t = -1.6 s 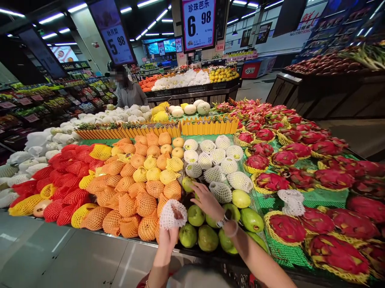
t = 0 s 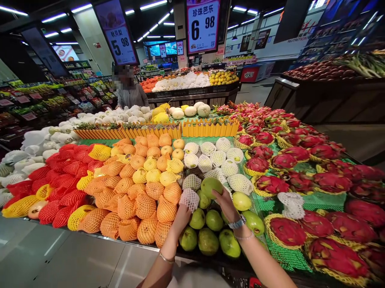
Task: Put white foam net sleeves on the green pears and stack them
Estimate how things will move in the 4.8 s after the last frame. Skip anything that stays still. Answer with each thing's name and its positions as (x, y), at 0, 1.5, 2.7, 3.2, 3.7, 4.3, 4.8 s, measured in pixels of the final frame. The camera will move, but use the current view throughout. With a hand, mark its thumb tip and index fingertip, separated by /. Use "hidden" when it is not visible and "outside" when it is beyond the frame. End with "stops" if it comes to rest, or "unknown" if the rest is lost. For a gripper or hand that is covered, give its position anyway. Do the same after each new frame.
white foam net sleeve: (189, 200) (218, 214) (222, 223) (216, 216) (212, 208) (216, 212) (219, 212)
green pear: (212, 188) (220, 215) (225, 225) (219, 216) (212, 208) (216, 211) (220, 211)
left hand: (194, 206)/(193, 195) (198, 209)/(203, 207) (209, 213)/(217, 208) (204, 208)/(206, 202) (200, 205)/(204, 200) (205, 216)/(207, 201) (199, 215)/(198, 199)
right hand: (212, 188)/(210, 179) (227, 213)/(226, 197) (231, 217)/(227, 214) (231, 208)/(219, 206) (218, 216)/(222, 198) (226, 218)/(219, 207) (233, 215)/(223, 205)

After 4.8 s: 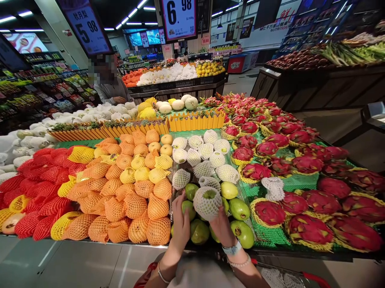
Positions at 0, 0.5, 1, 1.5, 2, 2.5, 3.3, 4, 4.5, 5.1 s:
white foam net sleeve: (208, 203) (200, 206) (195, 205) (198, 213) (208, 214) (178, 182) (176, 184) (182, 181) stops
green pear: (208, 202) (200, 206) (195, 205) (198, 213) (208, 214) (178, 182) (176, 184) (182, 181) stops
white foam net sleeve: (273, 189) (273, 189) (273, 189) (273, 189) (273, 189) (273, 189) (273, 189) (271, 184) (261, 186) (199, 228)
pear in white foam net: (181, 178) (181, 178) (181, 178) (181, 178) (181, 178) (182, 172) (184, 164) stops
left hand: (188, 208)/(186, 193) (207, 221)/(197, 199) (186, 204)/(184, 192) (183, 200)/(196, 198) (198, 212)/(201, 203) (165, 177)/(170, 172) (187, 170)/(184, 157) (187, 173)/(183, 161) (182, 216)/(184, 211) (195, 210)/(191, 210)
right hand: (220, 205)/(211, 196) (212, 205)/(207, 194) (215, 202)/(209, 191) (203, 214)/(199, 207) (219, 201)/(216, 201) (195, 195)/(189, 188) (175, 190)/(175, 176) (256, 183)/(261, 178) (263, 189)/(267, 184) (200, 215)/(199, 210)

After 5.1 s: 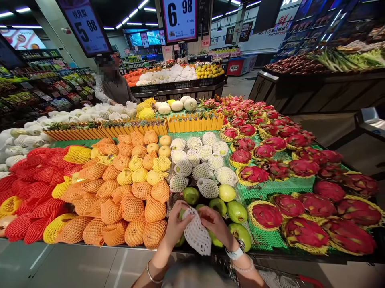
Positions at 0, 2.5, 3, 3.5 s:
white foam net sleeve: (197, 232) hidden hidden (173, 202)
right hand: (198, 219)/(197, 214) (190, 206)/(186, 195) (176, 198)/(182, 187) (187, 205)/(188, 189)

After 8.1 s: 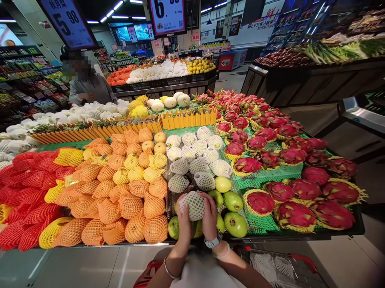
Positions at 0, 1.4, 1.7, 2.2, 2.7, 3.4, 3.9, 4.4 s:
white foam net sleeve: (192, 206) (188, 202) (186, 203) (192, 205) (191, 205) (193, 211) (198, 200) (188, 186)
green pear: (192, 206) (188, 202) (186, 203) (192, 205) (191, 205) (193, 211) (198, 200) (188, 186)
left hand: (186, 202)/(186, 196) (182, 204)/(179, 191) (185, 206)/(174, 192) (180, 199)/(188, 197) unknown
right hand: (205, 198)/(199, 196) (197, 199)/(190, 195) (199, 198)/(193, 196) (189, 209)/(190, 195) (203, 199)/(200, 196) (208, 201)/(197, 201) (211, 191)/(205, 190) (197, 195)/(197, 185)

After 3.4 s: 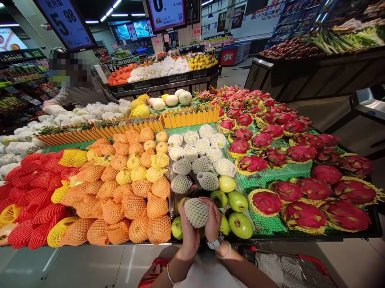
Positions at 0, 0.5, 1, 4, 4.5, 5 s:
white foam net sleeve: (196, 212) (201, 200) (191, 186) (194, 186) stops
green pear: (196, 212) (201, 200) (191, 186) (194, 186) stops
bunch of white foam nets: (279, 269) (279, 269) (279, 269) (284, 268) (314, 277) hidden
left hand: (187, 205)/(186, 198) (206, 212)/(198, 189) (193, 191)/(188, 177) unknown
right hand: (212, 202)/(200, 202) (214, 191)/(209, 190) (200, 196)/(200, 185) (265, 255)/(267, 256) outside unknown

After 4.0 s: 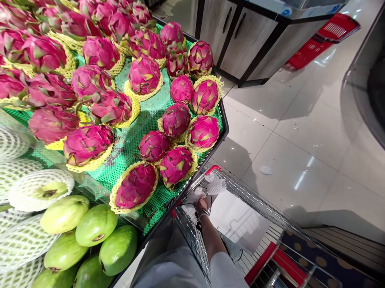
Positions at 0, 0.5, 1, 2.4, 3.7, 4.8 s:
bunch of white foam nets: (206, 190) (212, 200) hidden (38, 224) stops
right hand: (194, 193)/(197, 190) (219, 204)/(221, 195) unknown

